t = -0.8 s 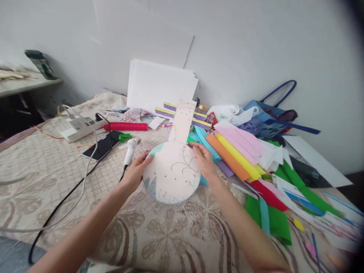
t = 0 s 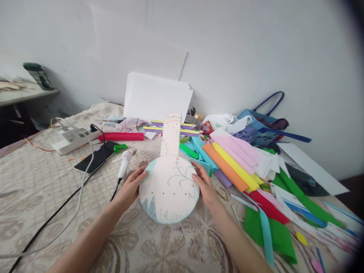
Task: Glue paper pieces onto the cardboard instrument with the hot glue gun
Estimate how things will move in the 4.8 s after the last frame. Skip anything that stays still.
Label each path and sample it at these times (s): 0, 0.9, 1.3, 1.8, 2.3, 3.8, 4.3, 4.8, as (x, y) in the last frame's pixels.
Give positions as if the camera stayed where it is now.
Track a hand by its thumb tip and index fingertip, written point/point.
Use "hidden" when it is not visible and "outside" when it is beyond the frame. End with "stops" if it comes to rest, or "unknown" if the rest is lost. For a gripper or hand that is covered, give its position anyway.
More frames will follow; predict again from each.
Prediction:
right hand: (193, 175)/(192, 164) (189, 172)/(186, 159) (183, 148)/(180, 148) (173, 142)/(179, 149) (193, 128)/(189, 133) (194, 145)/(187, 150) (195, 155)/(188, 160) (194, 158)/(187, 163)

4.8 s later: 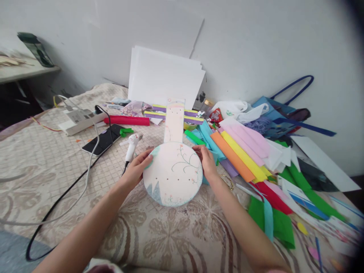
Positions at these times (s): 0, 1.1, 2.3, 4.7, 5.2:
banjo-shaped cardboard instrument: (173, 167) (173, 167) (164, 185) (164, 190) (163, 189)
left hand: (155, 156)/(156, 150) (155, 156)/(156, 150) (147, 168)/(148, 162) (135, 206)/(139, 196) (137, 190)/(137, 178)
right hand: (202, 146)/(194, 150) (202, 147)/(194, 151) (204, 168)/(203, 158) (198, 181)/(194, 177) (194, 193)/(194, 178)

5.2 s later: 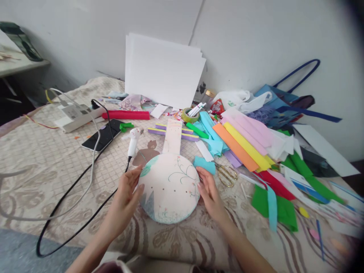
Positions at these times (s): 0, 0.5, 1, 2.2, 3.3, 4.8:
banjo-shaped cardboard instrument: (169, 181) (169, 182) (169, 181) (168, 181) (173, 142) (170, 132)
left hand: (143, 184)/(142, 172) (142, 184)/(142, 172) (156, 197)/(155, 182) (149, 191)/(149, 173) (148, 181)/(143, 162) (134, 155)/(126, 145)
right hand: (200, 184)/(199, 169) (192, 199)/(199, 176) (181, 213)/(177, 196) (192, 205)/(198, 185) (196, 144)/(196, 136) (190, 134)/(192, 129)

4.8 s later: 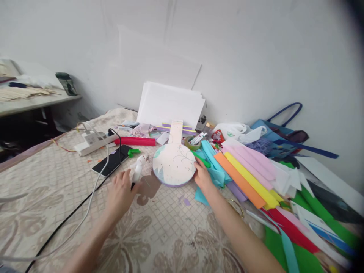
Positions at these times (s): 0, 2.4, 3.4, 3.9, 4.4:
banjo-shaped cardboard instrument: (174, 160) (167, 167) stops
white hot glue gun: (138, 168) (128, 169) stops
white rectangular paper piece: hidden (188, 222) (192, 217) (199, 214) (199, 212)
folded orange crepe paper: (239, 180) (239, 180) (239, 180) (228, 169) (228, 167)
narrow white strip: (262, 221) (262, 221) (250, 209) (233, 203) (224, 202)
left hand: (138, 181)/(132, 171) (154, 215)/(152, 196) (184, 222)/(195, 209) (192, 220)/(200, 206) (190, 217)/(200, 203)
right hand: (193, 163)/(195, 157) (211, 221)/(206, 208) (259, 216)/(256, 215) (234, 199)/(229, 195) (232, 195)/(227, 192)

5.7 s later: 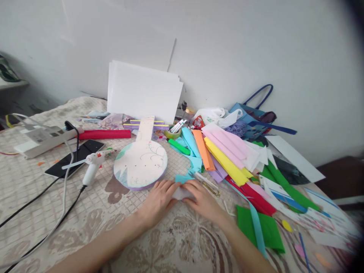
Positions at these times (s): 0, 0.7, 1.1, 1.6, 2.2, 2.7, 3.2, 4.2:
white rectangular paper piece: (181, 193) (187, 175) stops
left hand: (174, 199)/(182, 185) (173, 199)/(180, 194) (166, 203)/(168, 200) (59, 187)/(55, 177) (82, 166)/(69, 154) (81, 172)/(62, 158) (87, 167)/(71, 152) (46, 181)/(44, 169)
right hand: (186, 199)/(179, 189) (201, 174)/(196, 167) (196, 186)/(191, 181) (190, 193)/(184, 189) (189, 195)/(182, 192) (188, 195)/(182, 192) (186, 197)/(180, 193) (182, 201)/(177, 198)

